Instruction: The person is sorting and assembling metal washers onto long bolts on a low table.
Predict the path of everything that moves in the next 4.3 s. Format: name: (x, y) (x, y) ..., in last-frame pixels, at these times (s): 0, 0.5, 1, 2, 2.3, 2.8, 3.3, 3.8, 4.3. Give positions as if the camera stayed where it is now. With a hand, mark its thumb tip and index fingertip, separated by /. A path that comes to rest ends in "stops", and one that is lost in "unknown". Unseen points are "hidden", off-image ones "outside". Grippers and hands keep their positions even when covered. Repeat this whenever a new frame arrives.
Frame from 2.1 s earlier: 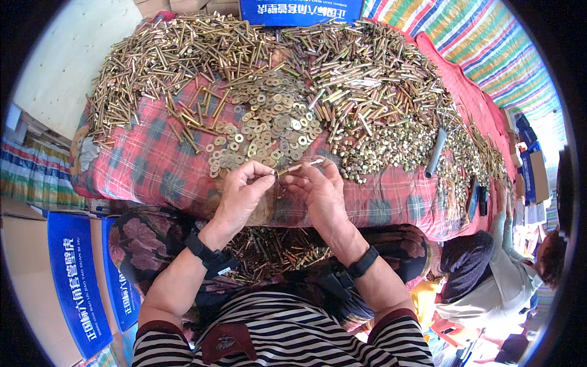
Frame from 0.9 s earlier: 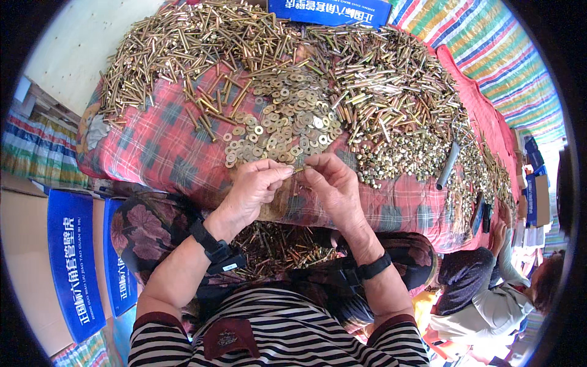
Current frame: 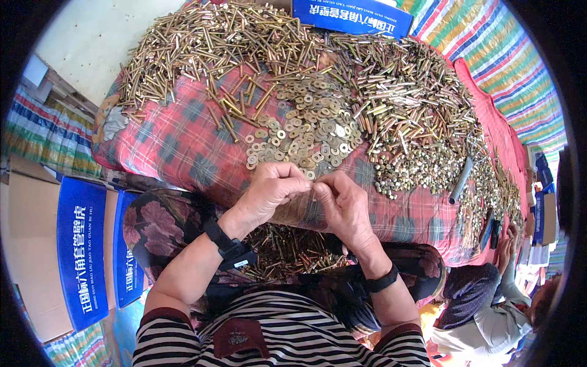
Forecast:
long brass bolt: (308, 184) (282, 258) hidden hidden hidden hidden hidden hidden hidden
long brass bolt: (229, 129) (229, 129) (227, 121) (308, 166) (320, 159) (326, 162) (327, 178) (329, 169) (321, 167)
metal sleeve tube: hidden hidden hidden hidden (374, 143) (345, 167) (327, 184) hidden hidden
left hand: (309, 183)/(305, 187) (285, 177)/(279, 179) (234, 132)/(225, 127) (299, 170)/(299, 180) (308, 162)/(305, 171) (316, 166)/(317, 172) (324, 172)/(328, 177) (323, 171)/(323, 176) (312, 166)/(314, 168)
right hand: (317, 182)/(321, 189) (317, 178)/(325, 183) (310, 168)/(312, 165) (349, 156)/(357, 156) (371, 150)/(380, 148) (360, 179)/(358, 166) (339, 193)/(335, 180) (375, 167)/(375, 159) (368, 165)/(371, 162)

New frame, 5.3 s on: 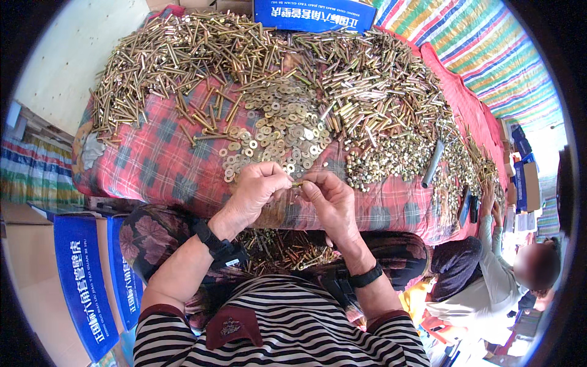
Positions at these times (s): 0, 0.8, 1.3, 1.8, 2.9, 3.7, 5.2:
long brass bolt: (209, 138) (209, 138) (209, 136) hidden (283, 181) (285, 174) (290, 177)
left hand: (287, 181)/(288, 184) (287, 187)/(288, 189) (236, 143)/(233, 138) (240, 138)/(242, 133) (283, 177)/(283, 176) (278, 169)/(278, 167) (288, 175)/(287, 179)
right hand: (305, 183)/(303, 181) (305, 179)/(304, 197) (308, 167)/(314, 165) (308, 167)/(314, 163) (291, 178)/(290, 185) (344, 135)/(349, 135) (324, 164)/(330, 162)

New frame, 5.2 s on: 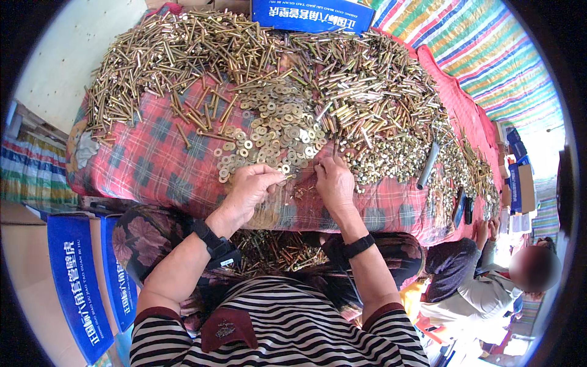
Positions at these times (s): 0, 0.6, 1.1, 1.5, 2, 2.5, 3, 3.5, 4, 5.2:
long brass bolt: (216, 137) (216, 137) (216, 137) (216, 137) (216, 137) (247, 152) (285, 171) stops
left hand: (284, 175)/(282, 180) (277, 177)/(274, 181) (284, 185)/(279, 189) (280, 185)/(278, 189) (249, 163)/(246, 163) (226, 138)/(227, 132) (282, 175)/(284, 174) (286, 176)/(285, 177) (278, 172)/(277, 172) (287, 172)/(286, 177)
right hand: (319, 165)/(325, 163) (294, 182)/(292, 177) (296, 178)/(297, 191) (288, 180)/(298, 190) (304, 162)/(315, 170) (311, 155)/(314, 154) (297, 171)/(294, 168) (300, 185)/(297, 172) (357, 142)/(365, 127) (363, 150)/(368, 145)

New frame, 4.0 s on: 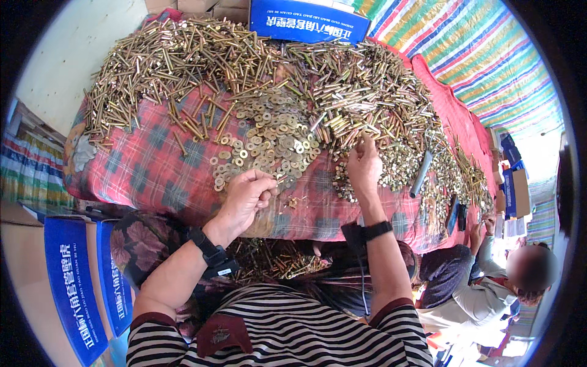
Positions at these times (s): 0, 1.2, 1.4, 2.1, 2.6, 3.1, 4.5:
right hand: (352, 151)/(359, 136) (358, 159)/(362, 154) (357, 156)/(359, 149) (321, 157)/(324, 152) (337, 166)/(345, 167) (319, 171)/(323, 169) (289, 190)/(289, 177)

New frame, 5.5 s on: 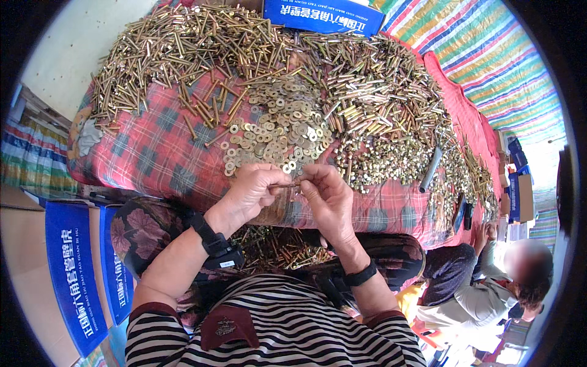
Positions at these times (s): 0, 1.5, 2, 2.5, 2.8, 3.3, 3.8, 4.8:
long brass bolt: (285, 185) (297, 188) (299, 227) hidden hidden hidden hidden hidden
long brass bolt: (216, 139) (216, 139) (216, 139) (245, 148) (264, 155) (299, 169) (291, 168) (293, 175)
left hand: (287, 177)/(284, 180) (292, 182)/(289, 185) (288, 214)/(289, 210) (226, 142)/(221, 136) (247, 142)/(244, 142) (291, 170)/(291, 176) (289, 170)/(288, 177) (284, 171)/(281, 178)
right hand: (302, 183)/(305, 172) (300, 185)/(302, 192) (312, 187)/(320, 197) (325, 170)/(331, 170) (310, 164)/(316, 164) (313, 168)/(314, 166) (343, 174)/(345, 169) (325, 183)/(322, 175)

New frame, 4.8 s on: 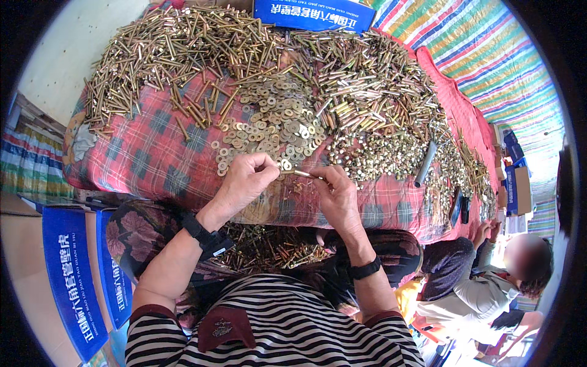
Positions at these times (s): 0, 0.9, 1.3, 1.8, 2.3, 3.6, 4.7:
left hand: (276, 170)/(274, 177) (285, 169)/(285, 172) (276, 166)/(273, 170) (277, 171)/(272, 176) (281, 174)/(277, 180) (210, 128)/(206, 118) (212, 136)/(203, 134)
right hand: (318, 181)/(315, 172) (328, 148)/(332, 147) (299, 166)/(296, 162) (292, 174)/(292, 177) (290, 170)/(294, 180) (283, 187)/(294, 194) (291, 167)/(294, 166)

